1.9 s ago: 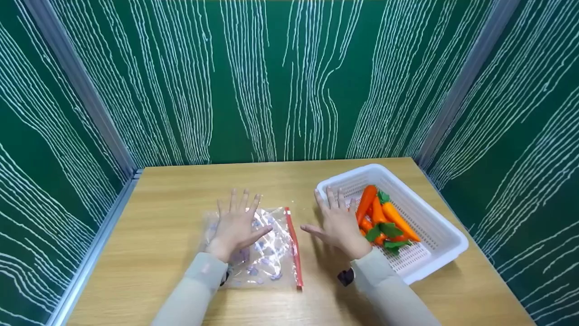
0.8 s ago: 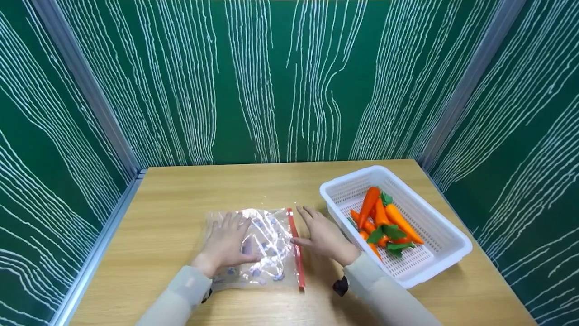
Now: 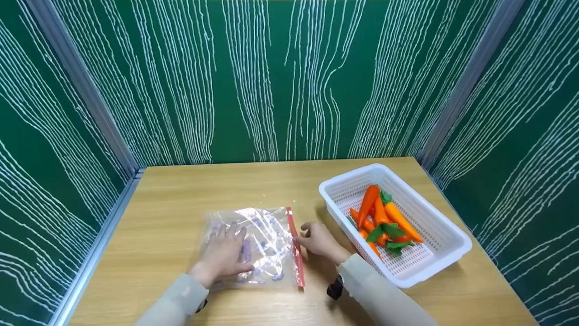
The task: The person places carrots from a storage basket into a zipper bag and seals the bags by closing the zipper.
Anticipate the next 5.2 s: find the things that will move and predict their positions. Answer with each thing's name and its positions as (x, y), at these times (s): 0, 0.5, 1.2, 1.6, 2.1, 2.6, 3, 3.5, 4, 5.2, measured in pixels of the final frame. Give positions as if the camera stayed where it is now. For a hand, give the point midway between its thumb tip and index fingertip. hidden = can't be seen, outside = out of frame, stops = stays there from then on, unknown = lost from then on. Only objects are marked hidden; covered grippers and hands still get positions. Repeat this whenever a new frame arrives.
clear zipper bag with red seal: (253, 247) (252, 246) (249, 248) (249, 246) (247, 245) (245, 245) (248, 243) (258, 239) (262, 236) (258, 219)
left hand: (261, 245) (256, 234) (254, 226) (249, 224) (223, 229) (220, 232) (224, 223) (236, 213) (239, 211) (286, 235)
right hand: (309, 233) (306, 242) (299, 259) (301, 244) (297, 223) (294, 224) (300, 230) (306, 239) (310, 233) (306, 224)

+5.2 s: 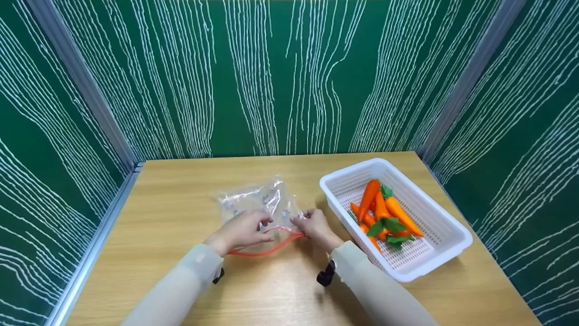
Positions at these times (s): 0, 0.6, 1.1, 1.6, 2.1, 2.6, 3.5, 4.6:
left hand: (287, 230) (284, 230) (279, 221) (285, 214) (288, 208) (284, 207) (271, 196) (286, 209)
right hand: (307, 218) (308, 216) (315, 207) (310, 214) (300, 220) (298, 224) (307, 238) (309, 228)

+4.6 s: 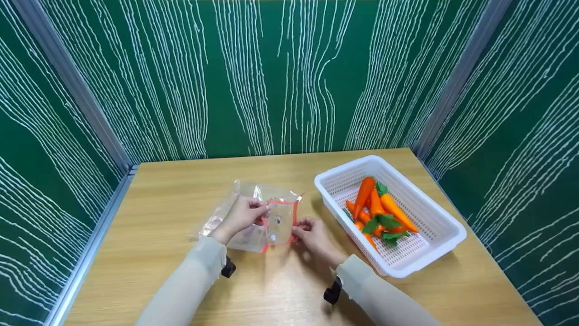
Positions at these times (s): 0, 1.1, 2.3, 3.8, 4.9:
right hand: (305, 227) (308, 205) (329, 194) (371, 195) (387, 209)

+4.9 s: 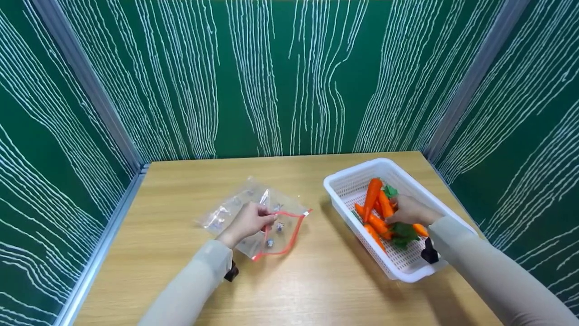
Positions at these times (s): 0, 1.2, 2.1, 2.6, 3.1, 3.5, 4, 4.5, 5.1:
orange carrot with broad green leaves: (386, 206) (392, 194) (374, 188) (360, 190) (344, 197) (333, 203) (321, 213) (311, 224) (298, 232)
left hand: (288, 218) (286, 217) (287, 213) (287, 211) (285, 211) (285, 210) stops
right hand: (397, 213) (406, 195) (391, 188) (378, 191) (364, 198) (354, 204) (341, 213) (331, 225) (319, 233)

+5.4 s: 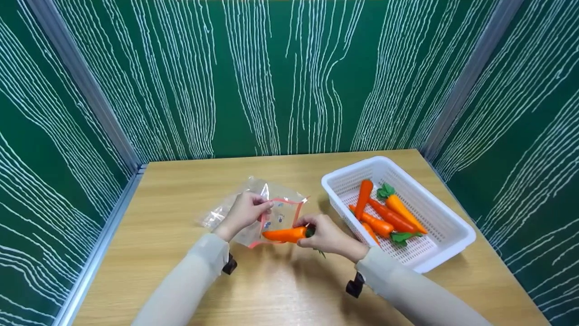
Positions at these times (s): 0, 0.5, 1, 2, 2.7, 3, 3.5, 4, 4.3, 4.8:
orange carrot with broad green leaves: (287, 235) (278, 235) (276, 233) (272, 232) stops
right hand: (307, 234) (298, 234) (299, 235) (293, 228) (309, 213) (317, 206) (333, 200) (345, 199) (352, 197) (360, 198)

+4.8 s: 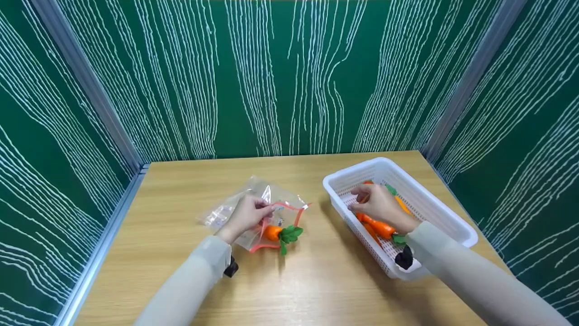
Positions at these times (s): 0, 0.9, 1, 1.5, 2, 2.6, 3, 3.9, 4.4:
orange carrot with thin green stalks: (372, 233) (372, 233) (372, 233) (372, 233) (371, 232) (381, 241) (382, 237) (377, 225) (372, 217)
right hand: (361, 199) (375, 217) (376, 220) (377, 230) (378, 231) (378, 229) (378, 223) (375, 208) (370, 200)

